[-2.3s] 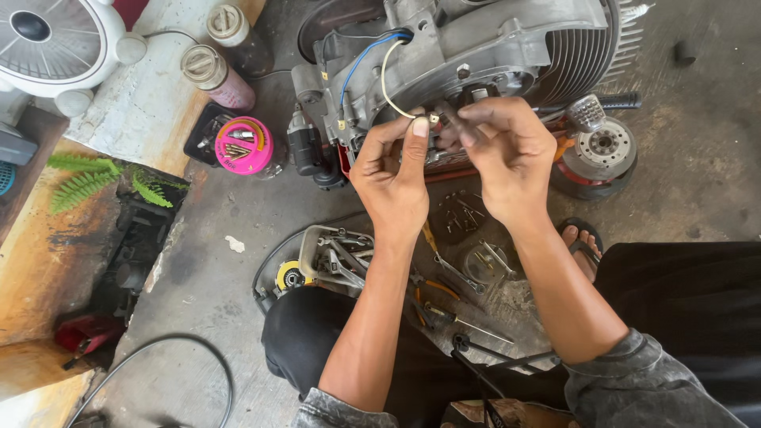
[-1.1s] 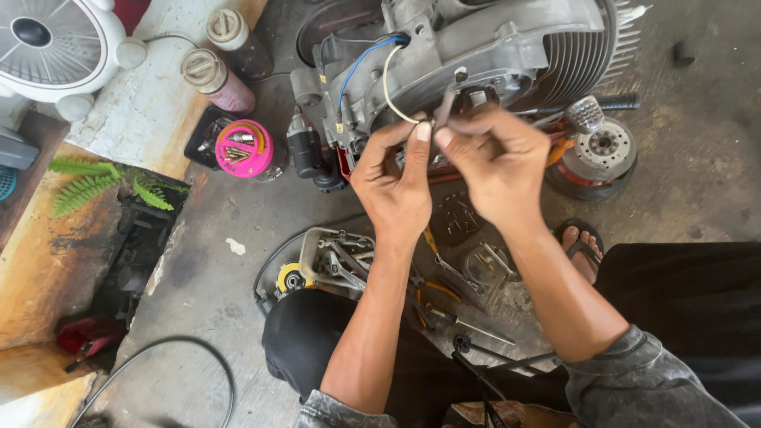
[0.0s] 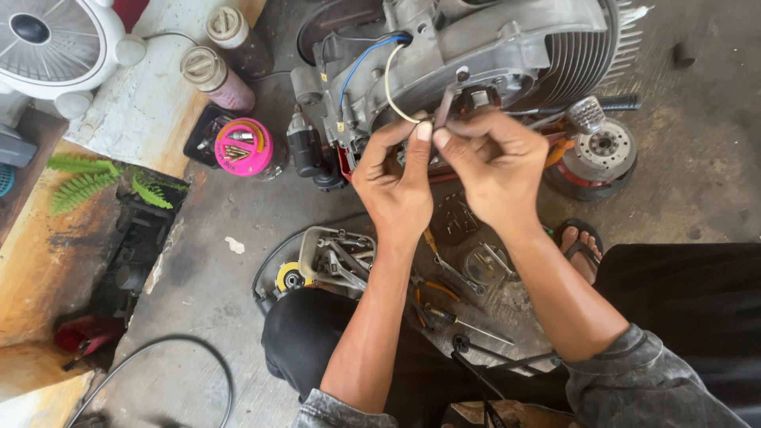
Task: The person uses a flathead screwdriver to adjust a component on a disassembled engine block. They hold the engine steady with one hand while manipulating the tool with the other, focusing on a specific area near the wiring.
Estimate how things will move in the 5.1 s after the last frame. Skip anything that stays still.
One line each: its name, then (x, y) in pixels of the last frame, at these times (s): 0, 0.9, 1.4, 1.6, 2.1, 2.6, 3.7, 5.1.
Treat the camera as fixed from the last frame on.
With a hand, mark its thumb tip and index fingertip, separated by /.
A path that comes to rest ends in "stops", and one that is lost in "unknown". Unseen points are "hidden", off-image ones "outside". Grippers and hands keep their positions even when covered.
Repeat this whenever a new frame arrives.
right hand: (434, 134)/(449, 135) (439, 134)/(450, 134) (443, 129)/(452, 133) (446, 123)/(454, 125) (446, 127)/(456, 126) (446, 123)/(457, 124) (446, 133)/(456, 135) (443, 135)/(456, 135)

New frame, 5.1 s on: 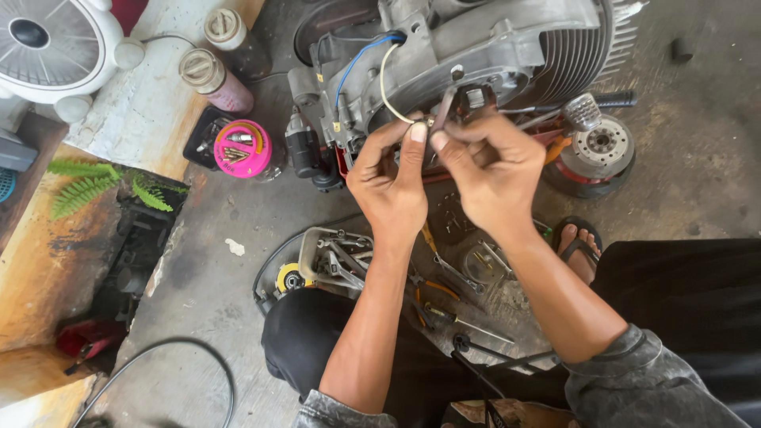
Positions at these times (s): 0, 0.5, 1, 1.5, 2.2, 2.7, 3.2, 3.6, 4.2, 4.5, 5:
narrow brown abrasive strip: (441, 115) (439, 114) (438, 116) (441, 114) (447, 112) (486, 104) (450, 112) (441, 118) (453, 120) (447, 120) (436, 122)
white wire with brass terminal: (383, 87) (384, 85) (385, 87) (388, 86) (390, 89) (383, 88) (390, 91) (394, 91) (403, 92) (403, 92) (386, 89)
blue wire with brass terminal: (351, 63) (351, 63) (351, 63) (351, 63) (351, 63) (351, 63) (351, 63) (351, 63) (355, 64) (365, 77) (384, 86)
left hand: (421, 128)/(417, 117) (422, 126)/(418, 116) (425, 127)/(419, 119) (428, 129)/(425, 119) (429, 131)/(423, 123) (418, 135)/(417, 125) (426, 132)/(424, 124) (433, 135)/(429, 128) (339, 117)/(336, 106) (355, 125)/(356, 114) (402, 133)/(399, 120)
right hand: (436, 135)/(449, 135) (433, 131)/(445, 134) (433, 131)/(442, 135) (437, 133)/(446, 134) (445, 123)/(456, 124) (491, 110)/(494, 109) (443, 134)/(441, 124) (452, 134)/(441, 135) (463, 138)/(451, 138) (466, 130)/(454, 131) (441, 135)/(429, 137)

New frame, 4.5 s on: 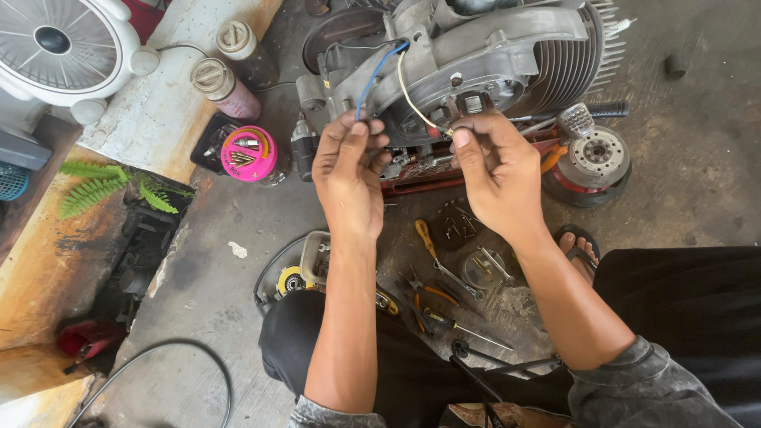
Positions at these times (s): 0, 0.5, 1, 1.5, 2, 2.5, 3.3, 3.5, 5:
white wire with brass terminal: (405, 95) (390, 91) (391, 94) (392, 94) (395, 92) stops
blue wire with brass terminal: (371, 81) (389, 89) stops
left hand: (361, 126)/(362, 116) (405, 133)/(401, 120) (423, 134)/(416, 128) (425, 129)/(421, 123) (428, 128)/(422, 132) stops
right hand: (464, 131)/(453, 132) (441, 134)/(429, 136) (440, 142)/(434, 139) (460, 135)/(445, 133) (450, 145)/(459, 132) (451, 130)/(461, 123) stops

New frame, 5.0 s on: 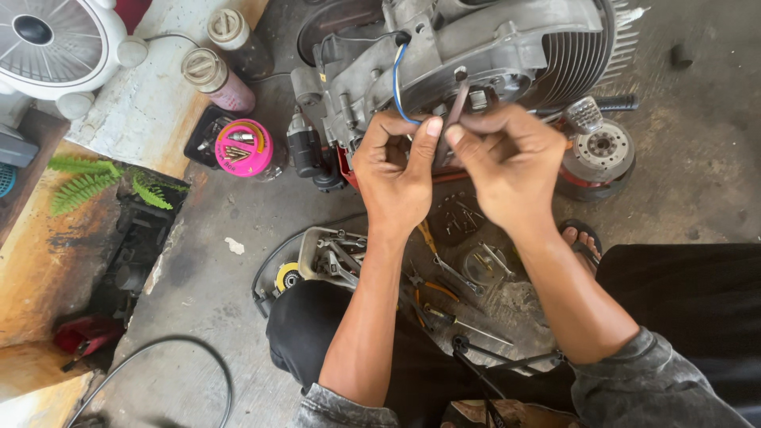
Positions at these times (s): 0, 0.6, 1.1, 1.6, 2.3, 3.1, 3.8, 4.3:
narrow brown abrasive strip: (451, 122) (453, 116) (452, 117) (452, 118) (455, 118) (455, 119) (455, 121) (491, 113)
right hand: (449, 129)/(462, 126) (452, 121)/(463, 118) (453, 122)/(462, 119) (456, 120)/(466, 118) (452, 122)/(464, 119) (456, 121)/(465, 120) (455, 124)/(463, 125) (482, 122)/(488, 113)

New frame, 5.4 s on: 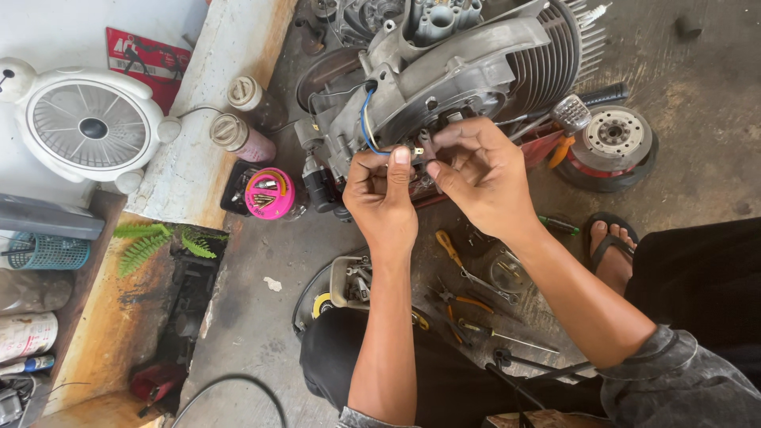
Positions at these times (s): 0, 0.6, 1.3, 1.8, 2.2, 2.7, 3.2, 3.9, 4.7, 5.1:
narrow brown abrasive strip: (428, 150) (427, 152) (423, 165) (419, 167) (419, 169) (423, 163) stops
left hand: (399, 151)/(399, 157) (401, 151)/(400, 160) (404, 152)/(399, 162) (401, 151)/(396, 160) (401, 152)/(396, 158) (407, 151)/(400, 144) stops
right hand: (431, 166)/(440, 138) (429, 157)/(435, 144) (429, 151)/(437, 150) (421, 150)/(430, 151) (422, 147)/(430, 145) (429, 143)/(435, 140) (427, 141)/(434, 135) (424, 141)/(430, 139) (428, 139)/(434, 137) (429, 141)/(436, 136)

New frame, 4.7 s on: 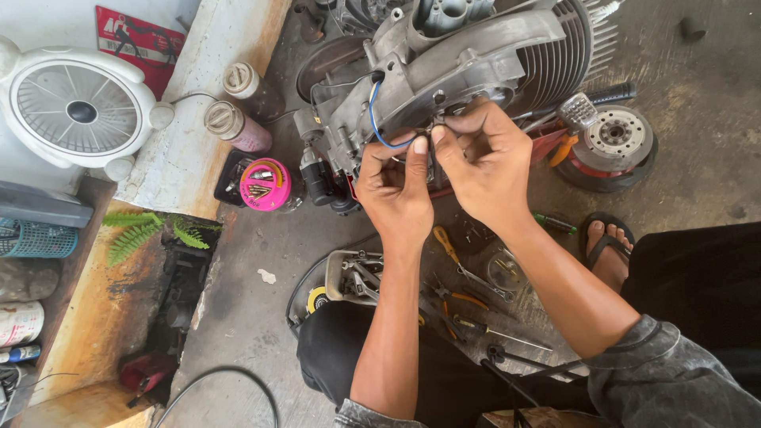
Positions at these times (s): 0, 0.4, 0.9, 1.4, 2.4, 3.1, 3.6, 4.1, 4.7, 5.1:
narrow brown abrasive strip: (433, 152) (433, 152) (435, 149) (459, 146) (444, 145) (441, 142) (454, 142) (438, 115) (438, 110) (431, 125)
right hand: (440, 133)/(446, 130) (440, 134)/(448, 129) (441, 129)/(445, 126) (458, 125)/(456, 116) (441, 136)/(438, 129) (448, 140)/(441, 128) (448, 164)/(476, 135) (436, 144)/(443, 128) (439, 138)/(449, 130) (432, 148)/(442, 141)

